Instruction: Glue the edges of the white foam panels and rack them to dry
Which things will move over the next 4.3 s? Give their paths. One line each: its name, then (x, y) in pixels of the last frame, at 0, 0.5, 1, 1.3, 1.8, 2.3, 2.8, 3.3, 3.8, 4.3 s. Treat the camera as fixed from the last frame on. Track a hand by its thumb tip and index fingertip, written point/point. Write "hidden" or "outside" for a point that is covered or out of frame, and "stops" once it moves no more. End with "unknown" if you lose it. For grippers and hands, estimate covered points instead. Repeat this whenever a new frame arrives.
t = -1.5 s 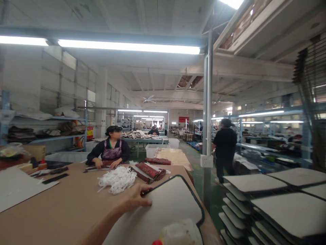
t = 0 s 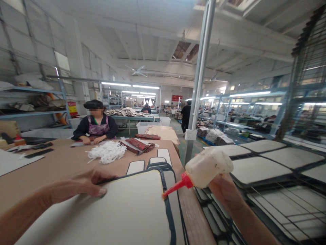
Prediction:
white foam panel with dark border: hidden (105, 216) (96, 219) (93, 220) (104, 209) (111, 205) (116, 204) stops
glue squeeze bottle with red nozzle: (205, 169) (209, 176) (208, 181) (208, 182) (209, 185) (204, 184) (197, 184) (193, 186) (194, 180) (194, 180)
right hand: (213, 171)/(204, 152) (217, 178)/(207, 156) (216, 184)/(207, 160) (213, 187)/(208, 163) (212, 193)/(219, 167) (205, 186)/(216, 165) (198, 188)/(209, 167) (193, 191)/(204, 169) (194, 183)/(202, 167) (196, 183)/(203, 168)

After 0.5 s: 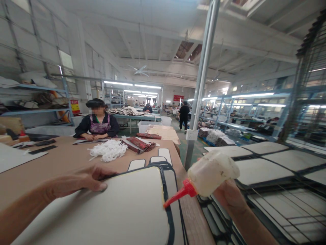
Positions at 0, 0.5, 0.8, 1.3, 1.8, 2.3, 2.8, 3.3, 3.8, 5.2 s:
white foam panel with dark border: (107, 211) (98, 214) (95, 214) (106, 205) (112, 201) (117, 201) (119, 201) (120, 201) (120, 201) (120, 205)
glue squeeze bottle with red nozzle: (210, 175) (208, 180) (208, 181) (209, 184) (204, 183) (197, 184) (193, 185) (194, 179) (195, 179) (190, 166)
left hand: (110, 184)/(124, 179) (103, 184)/(119, 179) (98, 187)/(115, 179) (101, 186)/(118, 178) (112, 186)/(123, 178) (117, 184)/(125, 176) (120, 181)/(128, 174) (122, 180)/(129, 173) stops
right hand: (217, 177)/(208, 156) (216, 183)/(208, 160) (213, 186)/(209, 162) (212, 192)/(220, 167) (205, 185)/(217, 165) (199, 187)/(209, 167) (193, 190)/(204, 169) (194, 182)/(203, 166) (196, 182)/(204, 167) (190, 168)/(195, 154)

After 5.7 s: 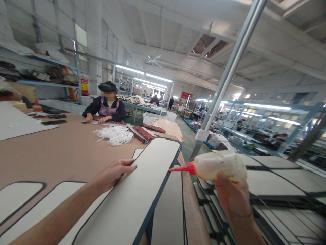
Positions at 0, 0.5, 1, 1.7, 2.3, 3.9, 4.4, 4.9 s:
white foam panel with dark border: (135, 189) (137, 191) (139, 188) (140, 187) (140, 186) (136, 189) (137, 185) (137, 179)
glue squeeze bottle with red nozzle: (216, 167) (204, 148) (210, 152) (211, 159) (211, 166) hidden hidden (215, 182)
left hand: (143, 166)/(142, 163) (143, 168)/(143, 164) (144, 167)/(144, 164) (145, 166)/(144, 163) (145, 164)/(144, 162) (144, 159)/(143, 157) (142, 156)/(141, 154) (140, 154)/(140, 151)
right hand: (219, 168)/(222, 157) (205, 153)/(207, 135) (212, 154)/(218, 144) (214, 161)/(219, 151) (214, 169)/(218, 157) unknown

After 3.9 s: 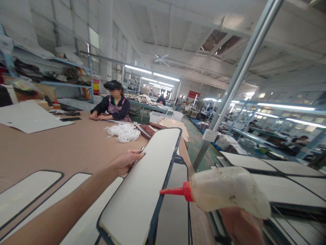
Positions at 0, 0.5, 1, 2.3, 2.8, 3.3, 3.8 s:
white foam panel with dark border: (144, 184) (144, 180) (144, 174) (147, 171) (164, 180) hidden hidden
glue squeeze bottle with red nozzle: hidden hidden (224, 183) (221, 198) (235, 170) (237, 173) hidden
left hand: (151, 155)/(150, 154) (149, 153)/(149, 152) (148, 151)/(148, 148) (149, 153)/(146, 149) (156, 170)/(149, 162) unknown

